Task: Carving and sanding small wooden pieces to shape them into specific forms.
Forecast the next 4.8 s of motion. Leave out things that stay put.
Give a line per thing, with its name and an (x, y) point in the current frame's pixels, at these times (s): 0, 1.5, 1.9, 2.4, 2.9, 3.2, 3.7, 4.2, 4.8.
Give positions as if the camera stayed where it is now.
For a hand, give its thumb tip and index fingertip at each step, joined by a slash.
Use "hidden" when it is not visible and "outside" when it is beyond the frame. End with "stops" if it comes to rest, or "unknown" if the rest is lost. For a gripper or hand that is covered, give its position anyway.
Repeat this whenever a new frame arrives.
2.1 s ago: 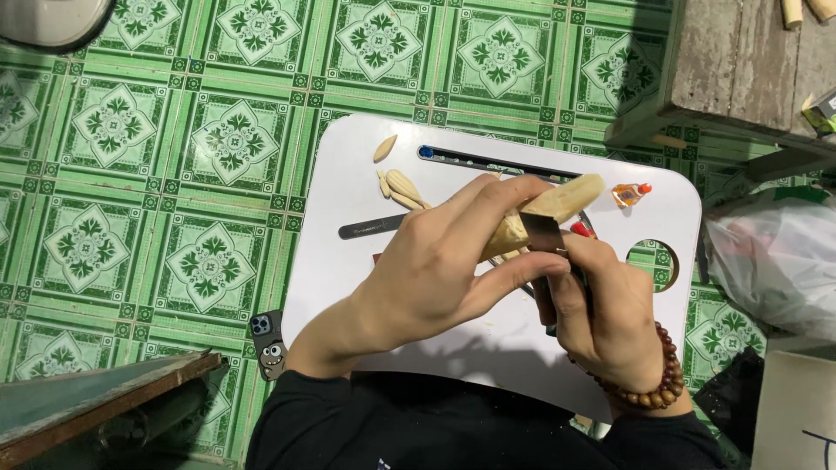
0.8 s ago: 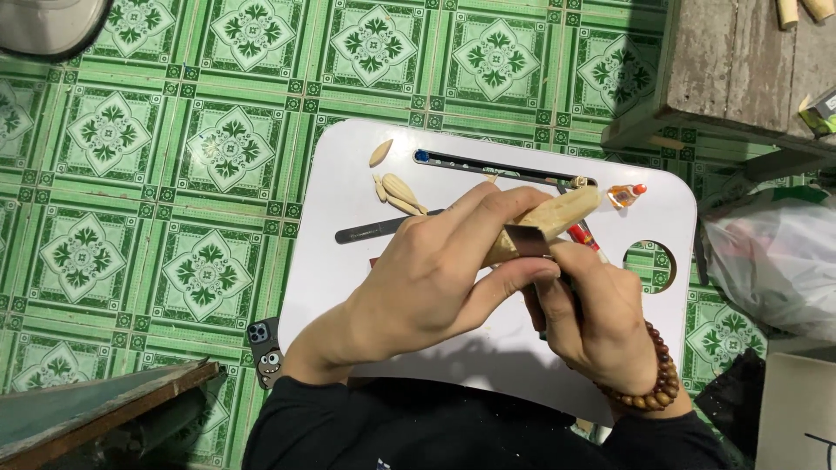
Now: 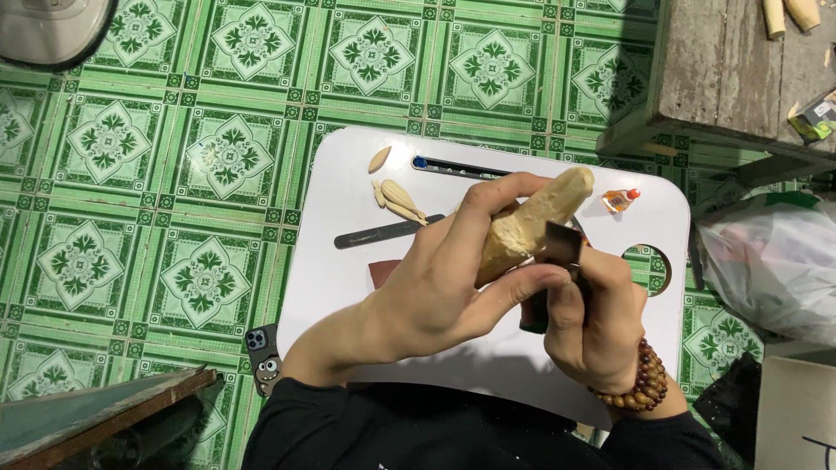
large notched pale wood piece: (532, 225) (536, 218) (529, 217) (525, 229) (543, 223) (528, 214) (528, 224) (524, 216) (515, 206)
green-handled utility knife: (554, 274) (543, 269) (544, 268) (536, 277) (549, 282) (560, 281) (546, 286) (533, 269) (529, 250)
left hand: (554, 278)/(537, 182) (544, 266)/(531, 189) (535, 266)/(523, 196) (527, 279)/(525, 213) (546, 292)/(550, 192) (554, 318)/(534, 168) (558, 305)/(533, 188) (554, 290)/(515, 187) (537, 272)/(509, 188)
right hand: (564, 285)/(559, 249) (550, 275)/(538, 244) (541, 278)/(531, 248) (540, 288)/(522, 262) (549, 292)/(528, 275) (566, 308)/(545, 249) (544, 301)/(537, 244) (537, 256)/(536, 219) (540, 224)/(543, 203)

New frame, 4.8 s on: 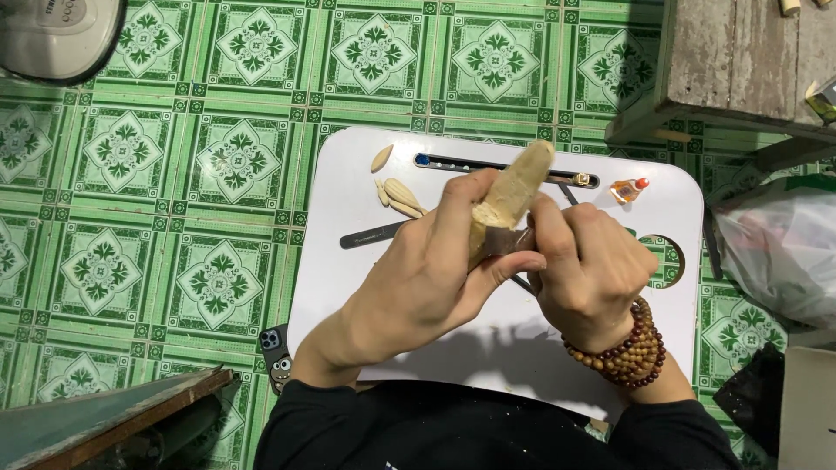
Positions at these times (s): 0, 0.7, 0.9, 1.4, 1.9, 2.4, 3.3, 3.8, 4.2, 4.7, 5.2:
large notched pale wood piece: (507, 200) (505, 201) (504, 207) (515, 211) (512, 202) (511, 209) (520, 208) (519, 211) (500, 208) (497, 209) (510, 222)
green-handled utility knife: (525, 244) (548, 266) (547, 261) (549, 246) (542, 251) (541, 259) (546, 253) (553, 251) (522, 242) (549, 250) (560, 249)
left hand: (531, 266)/(501, 182) (544, 293)/(514, 165) (543, 292)/(514, 182) (541, 273)/(516, 191) (534, 274)/(513, 174) (537, 284)/(520, 173) (534, 275)/(519, 177) (551, 276)/(522, 188) (530, 277)/(503, 179) (528, 272)/(507, 171) (543, 275)/(517, 206)
right hand: (536, 216)/(538, 195) (539, 284)/(533, 217) (549, 288)/(536, 208) (550, 273)/(559, 199) (516, 264)/(540, 202) (535, 283)/(535, 217) (523, 269)/(546, 209) (538, 271)/(555, 209) (532, 268)/(525, 209) (536, 268)/(547, 207) (558, 276)/(570, 206)

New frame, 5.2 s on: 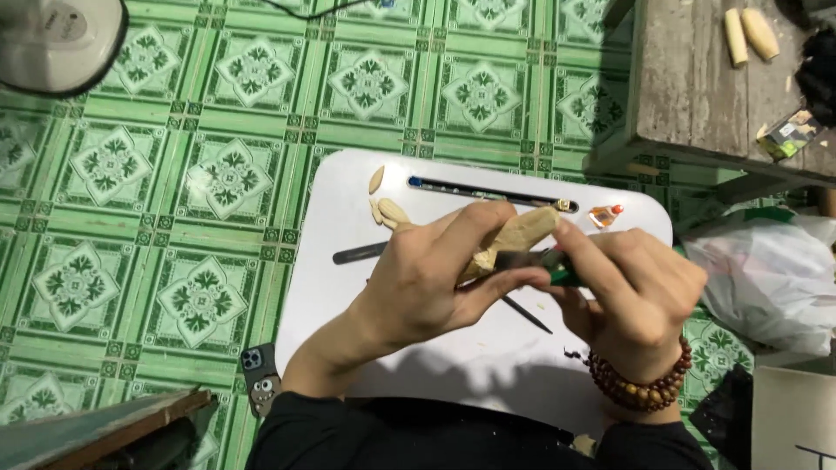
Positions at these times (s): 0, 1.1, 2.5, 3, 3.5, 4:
large notched pale wood piece: (511, 239) (502, 239) (491, 246) (493, 252) (496, 244) (503, 235)
green-handled utility knife: (554, 265) (538, 275) (581, 266) (558, 274) (546, 269) (547, 262)
left hand: (541, 287)/(517, 225) (537, 302)/(521, 210) (524, 283)/(520, 207) (531, 284)/(507, 238) (531, 283)/(508, 227) (532, 274)/(519, 208)
right hand: (553, 290)/(562, 226) (513, 286)/(540, 237) (586, 291)/(557, 229) (575, 287)/(544, 252) (557, 285)/(533, 253) (540, 283)/(552, 223)

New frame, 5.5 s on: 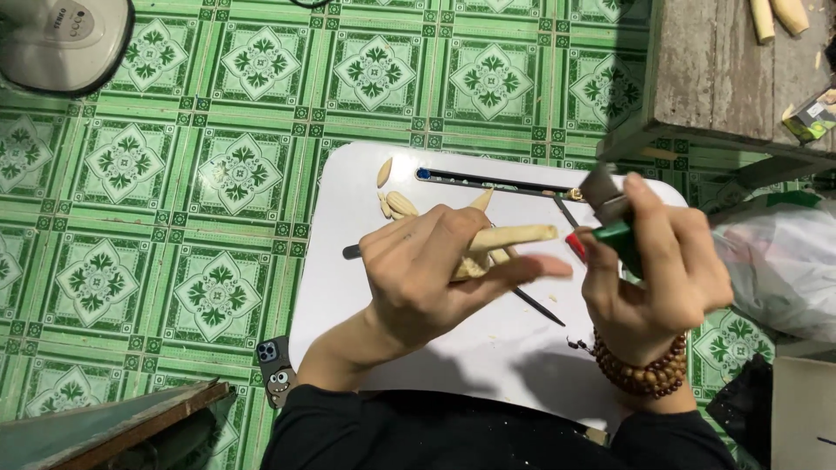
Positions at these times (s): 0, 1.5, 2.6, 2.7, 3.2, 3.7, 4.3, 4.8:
large notched pale wood piece: (494, 245) (489, 218) (511, 220) (510, 220) (527, 231) (528, 226) (507, 257) (505, 229)
green-handled utility knife: (617, 225) (596, 229) (602, 238) (585, 247) (568, 254) (562, 259) (582, 262) (605, 234)
left hand: (557, 269)/(491, 217) (531, 254)/(523, 169) (506, 232)/(535, 202) (505, 234)/(532, 199) (534, 257)/(543, 213) (502, 242)/(549, 195) (531, 260)/(529, 236) (502, 237)/(535, 217)
right hand: (590, 238)/(637, 186) (570, 252)/(600, 197) (582, 260)/(609, 199) (570, 265)/(593, 204) (575, 268)/(591, 210) (546, 278)/(571, 219) (567, 268)/(595, 219) (586, 257)/(612, 193)

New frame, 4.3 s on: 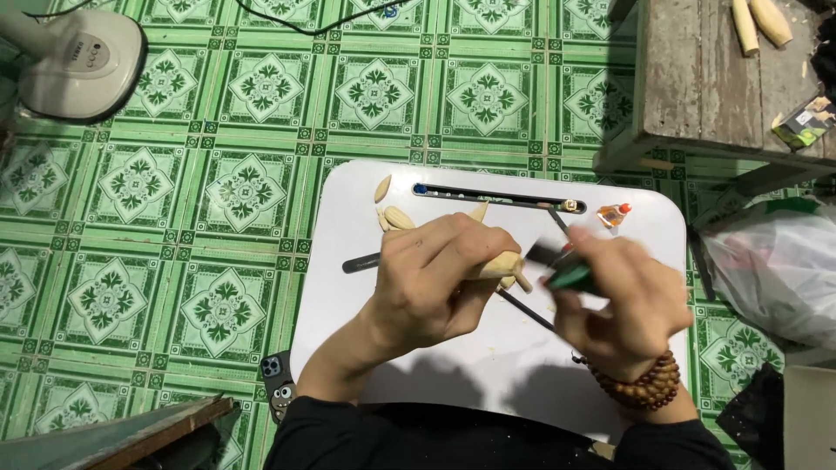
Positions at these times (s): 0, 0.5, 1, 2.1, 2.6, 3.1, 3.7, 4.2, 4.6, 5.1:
large notched pale wood piece: (494, 265) (490, 238) (493, 252) (497, 246) (492, 253) (504, 244) (499, 275) (501, 231) (512, 243) (498, 258)
green-handled utility knife: (568, 269) (590, 242) (549, 264) (611, 233) (575, 274) (556, 272) (588, 256) (560, 264) (561, 270) (546, 275)
left hand: (516, 267)/(514, 244) (486, 245)/(519, 227) (514, 271)/(535, 209) (501, 278)/(520, 178) (519, 283)/(535, 202) (528, 279)/(528, 200) (537, 283)/(519, 245) (504, 250)/(527, 206) (512, 276)/(539, 205) (510, 286)/(516, 221)
right hand: (555, 276)/(579, 228) (571, 265)/(596, 202) (536, 279)/(552, 225) (587, 248)/(615, 194) (563, 290)/(578, 228) (551, 285)/(559, 233) (583, 275)/(598, 218) (555, 284)/(570, 224) (553, 286)/(566, 231) (549, 292)/(557, 234)

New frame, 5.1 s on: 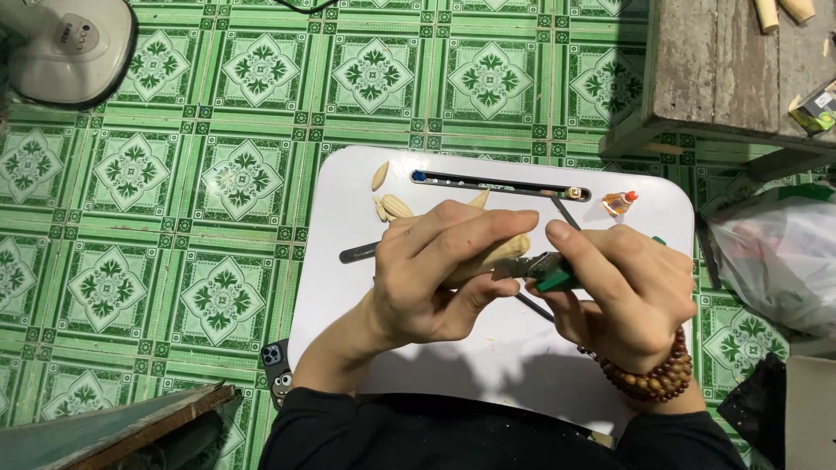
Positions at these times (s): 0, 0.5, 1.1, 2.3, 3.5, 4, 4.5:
large notched pale wood piece: (496, 255) (492, 232) (495, 244) (466, 220) (490, 227) (493, 240) (487, 232)
green-handled utility knife: (549, 270) (573, 255) (539, 266) (546, 248) (535, 259) (522, 261) (526, 255)
left hand: (509, 285)/(517, 214) (481, 246)/(516, 193) (514, 284)/(515, 221) (438, 214)/(502, 157) (522, 277)/(519, 172) (528, 274)/(529, 198) (535, 256)/(514, 189)
right hand: (551, 288)/(561, 227) (557, 276)/(578, 209) (540, 284)/(550, 224) (533, 267)/(548, 206) (534, 280)/(544, 220) (526, 280)/(531, 228) (533, 257)/(535, 224)

